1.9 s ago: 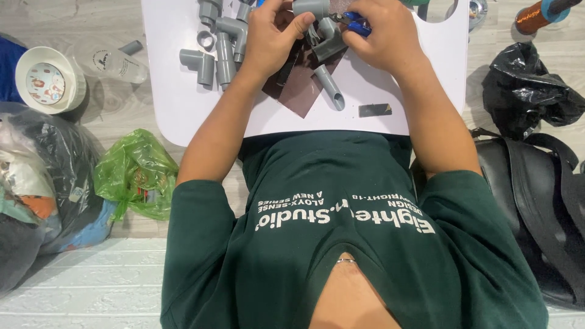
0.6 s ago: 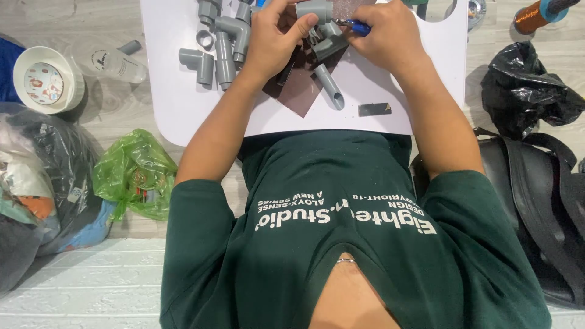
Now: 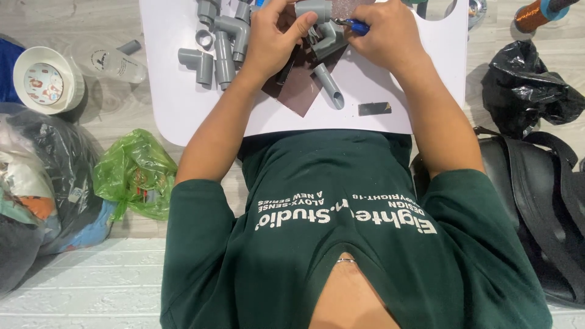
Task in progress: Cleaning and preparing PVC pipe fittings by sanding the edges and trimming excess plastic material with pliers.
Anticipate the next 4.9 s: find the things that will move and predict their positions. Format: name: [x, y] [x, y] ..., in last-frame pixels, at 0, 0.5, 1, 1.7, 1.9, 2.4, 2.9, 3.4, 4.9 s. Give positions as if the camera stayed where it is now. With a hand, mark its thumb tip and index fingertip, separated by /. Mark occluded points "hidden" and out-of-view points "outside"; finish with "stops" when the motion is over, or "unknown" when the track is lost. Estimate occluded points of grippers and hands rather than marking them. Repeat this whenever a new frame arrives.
right hand: [351, 30]/[358, 28] [352, 30]/[358, 28] [345, 25]/[350, 8] [348, 29]/[350, 14] [349, 27]/[351, 13] [348, 28]/[353, 19] [347, 28]/[352, 20] [349, 29]/[351, 16] [351, 31]/[351, 23]

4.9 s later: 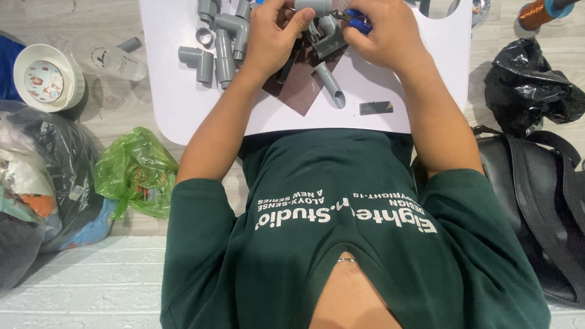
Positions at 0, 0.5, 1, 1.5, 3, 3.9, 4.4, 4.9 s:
right hand: [353, 29]/[353, 20] [353, 29]/[354, 22] [354, 28]/[356, 24] [352, 27]/[356, 22] [344, 29]/[364, 36] [345, 26]/[347, 15] stops

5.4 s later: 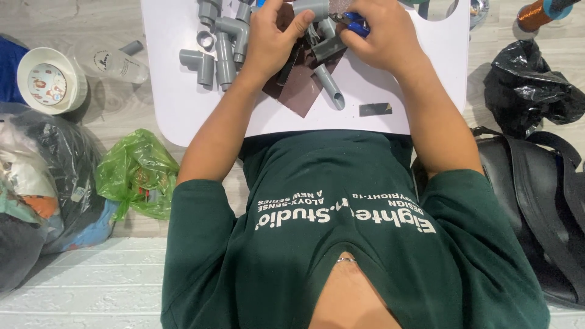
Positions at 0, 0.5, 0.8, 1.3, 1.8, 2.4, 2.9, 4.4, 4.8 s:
left hand: [311, 13]/[299, 17] [314, 15]/[305, 4] [314, 14]/[307, 6] [309, 10]/outside [309, 11]/[304, 0] [309, 11]/[305, 0] [310, 11]/[305, 2] [311, 14]/[304, 5] [311, 13]/[306, 8]

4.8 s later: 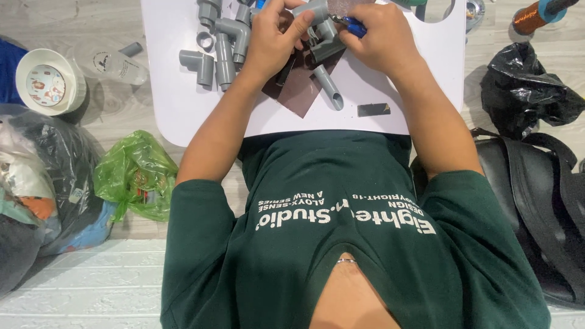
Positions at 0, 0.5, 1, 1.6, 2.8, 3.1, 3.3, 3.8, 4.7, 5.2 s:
left hand: [311, 15]/[305, 9] [310, 14]/[305, 9] [301, 6]/[304, 5] stops
right hand: [340, 32]/[349, 26] [334, 32]/[360, 34] [340, 29]/[347, 18] [339, 31]/[345, 19] [340, 30]/[346, 20] [340, 32]/[344, 20] [339, 32]/[342, 20] [339, 31]/[342, 22] [337, 32]/[340, 27] [336, 32]/[338, 27]

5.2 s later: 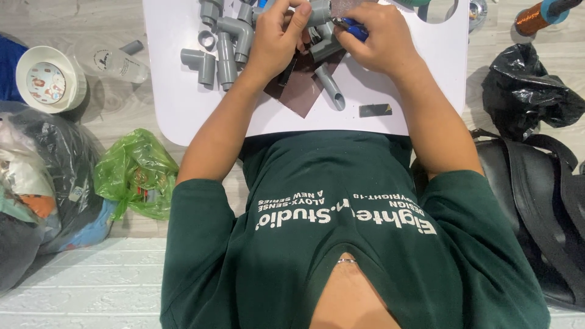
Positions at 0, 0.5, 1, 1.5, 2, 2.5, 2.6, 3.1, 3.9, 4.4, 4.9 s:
gray PVC pipe coupling: [314, 13] [314, 10] [314, 11] [313, 10] [313, 11] [314, 13] [314, 13] [314, 16] [314, 14] outside outside
blue-handled cutting pliers: [351, 27] [351, 25] [351, 23] [350, 24] [350, 23] [351, 26] [351, 26] [351, 29] [350, 26] [361, 11] [366, 11]
left hand: [306, 8]/[310, 11] [304, 6]/[311, 11] [304, 7]/[310, 7] [305, 6]/[309, 13] [306, 6]/[309, 14] [308, 7]/[310, 16] [308, 7]/[309, 16] [308, 7]/[309, 17] [309, 6]/[309, 17] [303, 3]/outside [307, 12]/outside
right hand: [339, 31]/[340, 26] [338, 28]/[341, 21] [339, 28]/[344, 21] [337, 29]/[344, 20] [338, 29]/[344, 22] [332, 29]/[353, 36] [335, 29]/[351, 34] [349, 34]/[354, 37] [354, 35]/[358, 33] [356, 22]/[362, 6] [356, 16]/outside

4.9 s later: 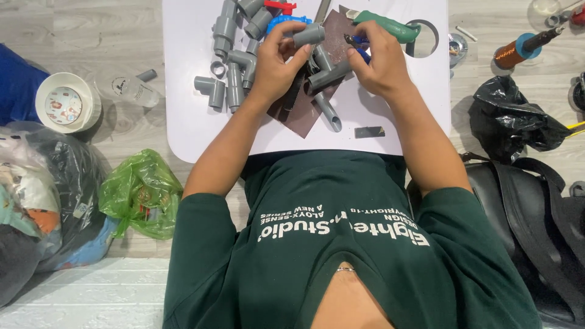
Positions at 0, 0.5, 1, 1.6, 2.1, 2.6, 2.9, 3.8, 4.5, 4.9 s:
right hand: [351, 51]/[355, 37] [336, 55]/[346, 36] [338, 51]/[346, 38] [336, 54]/[344, 43] [336, 54]/[340, 47] stops

